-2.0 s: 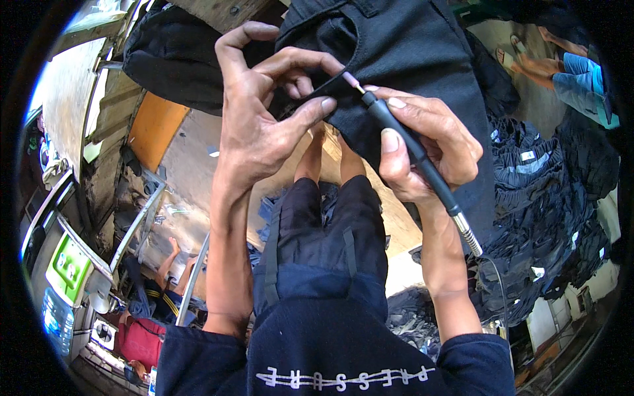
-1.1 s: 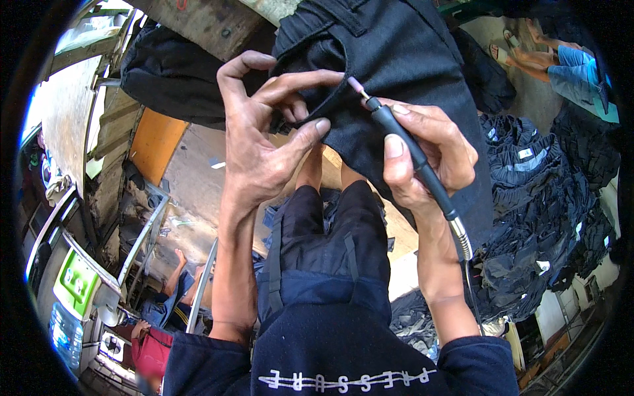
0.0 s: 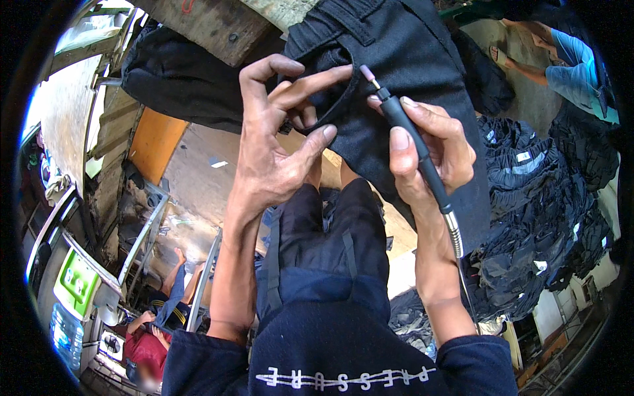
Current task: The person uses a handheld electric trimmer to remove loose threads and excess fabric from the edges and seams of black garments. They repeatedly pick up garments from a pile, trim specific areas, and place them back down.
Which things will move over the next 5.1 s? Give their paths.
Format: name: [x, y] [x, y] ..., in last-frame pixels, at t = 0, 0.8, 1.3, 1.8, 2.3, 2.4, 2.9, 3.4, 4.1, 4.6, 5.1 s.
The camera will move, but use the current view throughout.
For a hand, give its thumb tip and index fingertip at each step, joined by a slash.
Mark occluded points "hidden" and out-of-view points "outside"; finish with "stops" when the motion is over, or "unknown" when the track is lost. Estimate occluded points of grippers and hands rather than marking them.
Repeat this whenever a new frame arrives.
handheld electric trimmer: [418, 147] [453, 186] [486, 186] [479, 148] [487, 246] [477, 249] [476, 245] [472, 247] [468, 251] [462, 256] [456, 261]
black trousers: [401, 87] [418, 106] [413, 140] [410, 139] [413, 153] [415, 156] [423, 191] [425, 201] [424, 201] stops
left hand: [341, 137]/[338, 78] outside [371, 110]/[296, 99] [350, 38]/[253, 73] [470, 201]/[482, 165] [472, 199]/[478, 168] [482, 204]/[480, 179] [484, 207]/[482, 178] [486, 203]/[485, 177] stops
right hand: [389, 125]/[404, 105] [425, 159]/[461, 140] [462, 172]/[490, 154] [464, 122]/[485, 109] [486, 238]/[494, 224] [475, 239]/[484, 229] [473, 235]/[482, 227] [470, 237]/[478, 229] [465, 242]/[471, 233] [457, 247]/[465, 239] [450, 253]/[455, 245]

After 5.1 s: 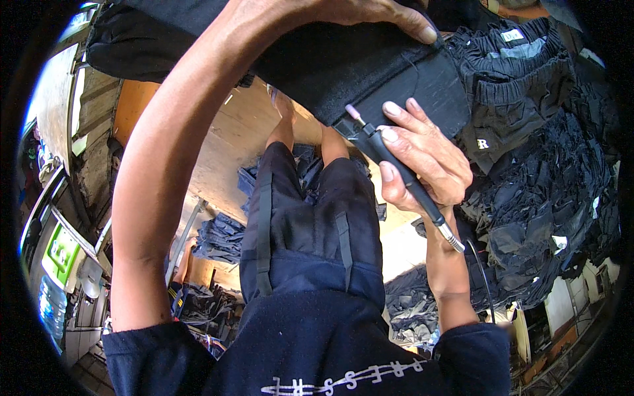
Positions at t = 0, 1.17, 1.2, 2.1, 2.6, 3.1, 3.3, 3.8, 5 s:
handheld electric trimmer: [400, 171] [413, 162] [415, 160] [421, 147] [405, 162] [400, 171] [401, 166] [500, 120] [482, 59]
black trousers: [292, 57] [291, 63] [292, 63] [297, 56] [293, 56] [291, 57] [292, 56] [275, 1] [321, 28]
left hand: [430, 38]/outside [431, 41]/[416, 3] [430, 42]/[415, 3] [429, 38]/outside [430, 36]/outside [424, 36]/outside [431, 38]/outside outside [382, 32]/outside
right hand: [385, 155]/[384, 129] [403, 148]/[411, 120] [404, 148]/[413, 120] [416, 138]/[422, 107] [399, 153]/[399, 123] [389, 157]/[388, 132] [389, 154]/[390, 129] [466, 71]/[486, 53] [423, 32]/[438, 17]

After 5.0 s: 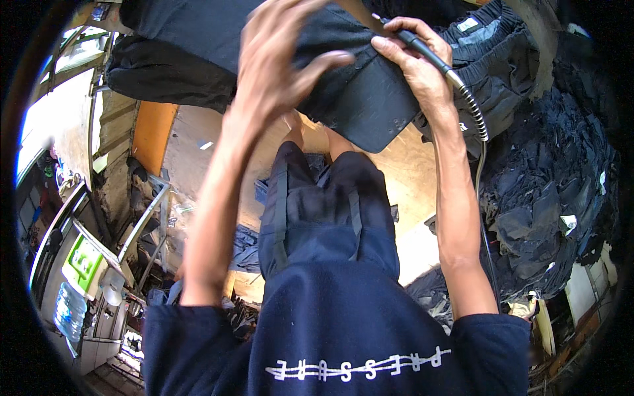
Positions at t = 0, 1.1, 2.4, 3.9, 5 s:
handheld electric trimmer: [424, 51] [377, 138] [373, 144] [376, 135] [471, 127]
black trousers: [302, 54] [299, 75] [295, 76] [297, 77] [280, 29]
left hand: [339, 52]/[314, 0] [383, 43]/[374, 27] [385, 42]/[375, 25] [386, 45]/[376, 28] [372, 163]/[361, 155]
right hand: [374, 43]/[386, 29] [368, 130]/[363, 109] [366, 135]/[356, 115] [373, 129]/[368, 105] [429, 94]/[442, 88]

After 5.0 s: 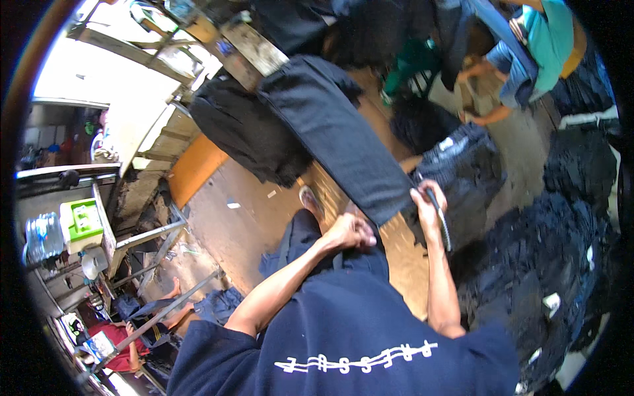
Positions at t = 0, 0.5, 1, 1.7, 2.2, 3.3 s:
handheld electric trimmer: [437, 210] [417, 217] [437, 238] [486, 315] [380, 264] [392, 281]
black trousers: [337, 134] [335, 131] [347, 150] [422, 254] [239, 168] [240, 123]
left hand: [369, 228]/[363, 224] [284, 88]/[265, 73] [305, 81]/[299, 85] [392, 244]/[387, 239] [272, 190]/[268, 189] [268, 193]/[277, 182]
right hand: [411, 188]/[419, 185] [408, 189]/[416, 186] [430, 215]/[440, 214] [487, 295]/[494, 295] [370, 241]/[379, 240] [401, 256]/[404, 253]

